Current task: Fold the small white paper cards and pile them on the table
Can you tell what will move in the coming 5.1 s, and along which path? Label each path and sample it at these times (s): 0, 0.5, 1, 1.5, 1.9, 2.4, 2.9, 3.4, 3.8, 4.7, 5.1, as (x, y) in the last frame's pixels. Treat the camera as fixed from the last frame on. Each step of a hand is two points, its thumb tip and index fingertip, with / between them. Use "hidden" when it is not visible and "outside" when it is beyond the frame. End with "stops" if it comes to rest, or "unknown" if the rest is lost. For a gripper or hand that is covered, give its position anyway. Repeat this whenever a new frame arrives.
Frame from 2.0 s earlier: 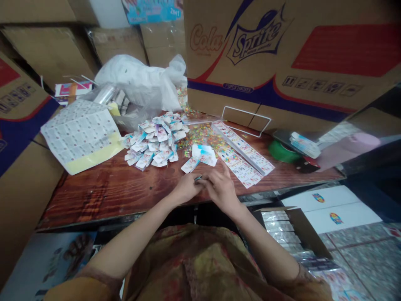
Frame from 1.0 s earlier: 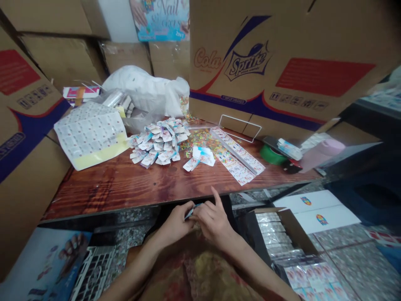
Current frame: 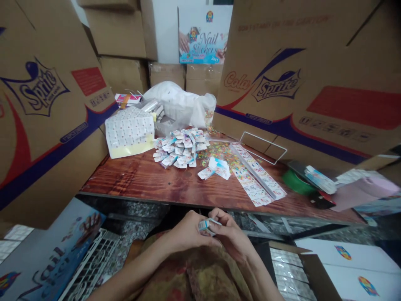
small white and blue paper card: (206, 226) (207, 219) (205, 208) (207, 196) (206, 193) (192, 163) hidden hidden hidden hidden hidden
small white and blue paper card: hidden hidden hidden hidden (220, 158) (220, 158) (218, 163) (220, 167) (218, 173) (216, 176) (214, 181)
left hand: (222, 249)/(208, 241) (208, 206)/(209, 207) (203, 197)/(204, 197) (204, 188)/(204, 186) (203, 184)/(206, 183) (194, 154)/(192, 151) (202, 150)/(204, 144) (216, 174)/(215, 172) (217, 181)/(219, 182) (226, 192)/(219, 186) (212, 175)/(213, 177)
right hand: (209, 226)/(213, 222) (214, 208)/(214, 207) (213, 201)/(210, 198) (212, 189)/(210, 191) (212, 191)/(207, 186) (217, 169)/(216, 166) (217, 172)/(223, 164) (225, 171)/(229, 166) (220, 174)/(218, 172) (218, 177)/(218, 176) (220, 177)/(216, 176)

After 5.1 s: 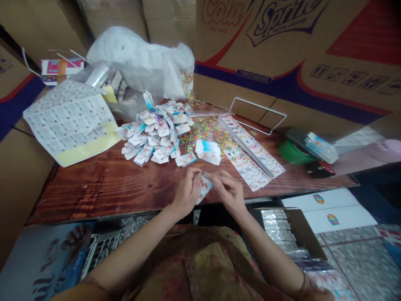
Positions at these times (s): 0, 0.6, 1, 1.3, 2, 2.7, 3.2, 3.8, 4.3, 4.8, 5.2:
small white and blue paper card: (203, 189) (200, 189) (192, 184) (187, 179) (176, 171) stops
small white and blue paper card: (207, 150) (207, 150) (206, 148) (207, 151) (207, 173) (207, 183) (202, 191) (208, 194) (191, 174) hidden hidden
small white and blue paper card: hidden hidden hidden hidden (208, 151) (208, 151) (208, 151) (208, 151) (208, 151) (206, 149) (211, 164)
left hand: (199, 175)/(201, 175) (196, 176)/(197, 174) (181, 154)/(182, 148) (186, 158)/(185, 153) (206, 177)/(209, 175) (221, 198)/(211, 193) (200, 174)/(201, 178) (202, 177)/(202, 178) (185, 158)/(186, 156) (192, 155)/(193, 151) (209, 166)/(207, 167)
right hand: (211, 179)/(205, 177) (207, 182)/(201, 181) (208, 158)/(211, 153) (210, 155)/(213, 152) (209, 169)/(208, 167) (212, 180)/(212, 172) (211, 181)/(206, 180) (211, 180)/(210, 180) (208, 171)/(201, 162) (209, 157)/(212, 151) (216, 160)/(217, 163)

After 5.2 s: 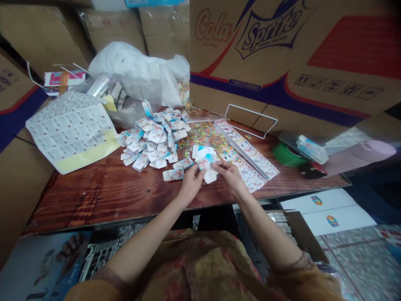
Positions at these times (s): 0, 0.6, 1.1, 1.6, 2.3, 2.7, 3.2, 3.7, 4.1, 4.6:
small white and blue paper card: (207, 167) (205, 179) (206, 181) (207, 183) (205, 192) (202, 197) (194, 192) (147, 111) hidden hidden
left hand: (206, 169)/(204, 170) (205, 177)/(203, 177) (220, 191)/(214, 195) (219, 189)/(209, 176) (202, 179)/(202, 177) (199, 184)/(200, 181) (191, 175)/(194, 177) (163, 128)/(158, 117) (207, 177)/(206, 171) (207, 186)/(209, 182)
right hand: (212, 164)/(213, 166) (206, 170)/(206, 173) (211, 183)/(210, 187) (210, 179)/(211, 177) (209, 181)/(209, 178) (207, 189)/(204, 188) (200, 183)/(197, 178) (204, 172)/(209, 160) (212, 169)/(214, 163) (207, 179)/(201, 182)

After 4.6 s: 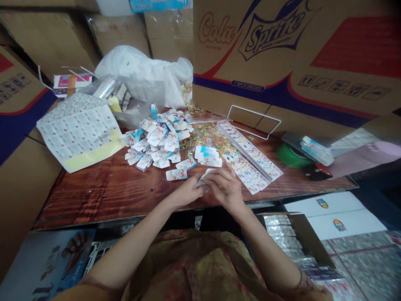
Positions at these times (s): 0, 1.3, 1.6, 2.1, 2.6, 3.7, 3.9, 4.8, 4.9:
small white and blue paper card: (206, 177) (204, 192) (207, 193) (199, 189) (153, 114) hidden hidden hidden hidden
small white and blue paper card: (207, 154) (207, 154) (207, 154) (207, 154) (208, 155) (206, 181) (207, 182) (208, 192) (210, 191)
left hand: (210, 186)/(212, 182) (200, 176)/(202, 179) (203, 181)/(204, 183) (195, 175)/(197, 175) (170, 128)/(165, 118) (212, 190)/(208, 192) (218, 193)/(211, 190) (205, 177)/(205, 177) (205, 178)/(206, 178)
right hand: (209, 179)/(204, 182) (211, 187)/(207, 181) (211, 183)/(211, 180) (210, 184)/(200, 175) (213, 159)/(217, 158) (207, 185)/(206, 190) (212, 183)/(213, 180) stops

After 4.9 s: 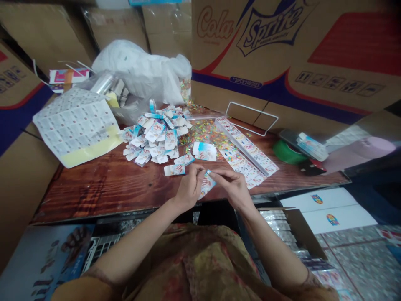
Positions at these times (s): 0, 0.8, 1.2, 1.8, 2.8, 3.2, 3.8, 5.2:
small white and blue paper card: (206, 184) (156, 107) hidden hidden hidden hidden hidden hidden
small white and blue paper card: (204, 150) (202, 150) (205, 149) (203, 170) (206, 179) (203, 182) (200, 184) hidden
small white and blue paper card: hidden hidden hidden (204, 150) (204, 150) (204, 150) (204, 150) (204, 170)
left hand: (202, 172)/(203, 172) (169, 113)/(169, 103) (198, 153)/(195, 147) (205, 172)/(206, 173) (213, 176)/(208, 169) (198, 167)/(200, 168) (196, 169)/(198, 168) (203, 175)/(205, 172)
right hand: (210, 176)/(209, 173) (205, 156)/(208, 150) (211, 150)/(212, 154) (204, 166)/(202, 166) (208, 171)/(210, 170) (211, 176)/(203, 172) (209, 176)/(198, 174) (204, 168)/(202, 166)

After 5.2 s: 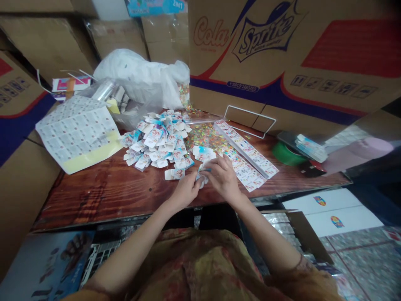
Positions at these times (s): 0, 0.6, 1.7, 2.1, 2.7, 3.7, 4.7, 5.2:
small white and blue paper card: (203, 174) (202, 181) (204, 188) (203, 190) (193, 174) hidden hidden hidden
small white and blue paper card: (204, 153) (204, 153) (204, 153) (204, 153) (204, 153) (205, 168) (205, 185) (205, 188)
left hand: (203, 179)/(205, 176) (216, 193)/(211, 188) (200, 178)/(201, 178) (200, 179)/(201, 178) (188, 161)/(191, 159) (206, 171)/(206, 174) (218, 198)/(211, 192) (207, 178)/(205, 177)
right hand: (204, 172)/(201, 170) (209, 180)/(210, 172) (209, 181)/(209, 176) (210, 183)/(207, 182) (207, 167)/(200, 165) (207, 167)/(209, 160) (209, 182)/(211, 173) (209, 177)/(208, 175)

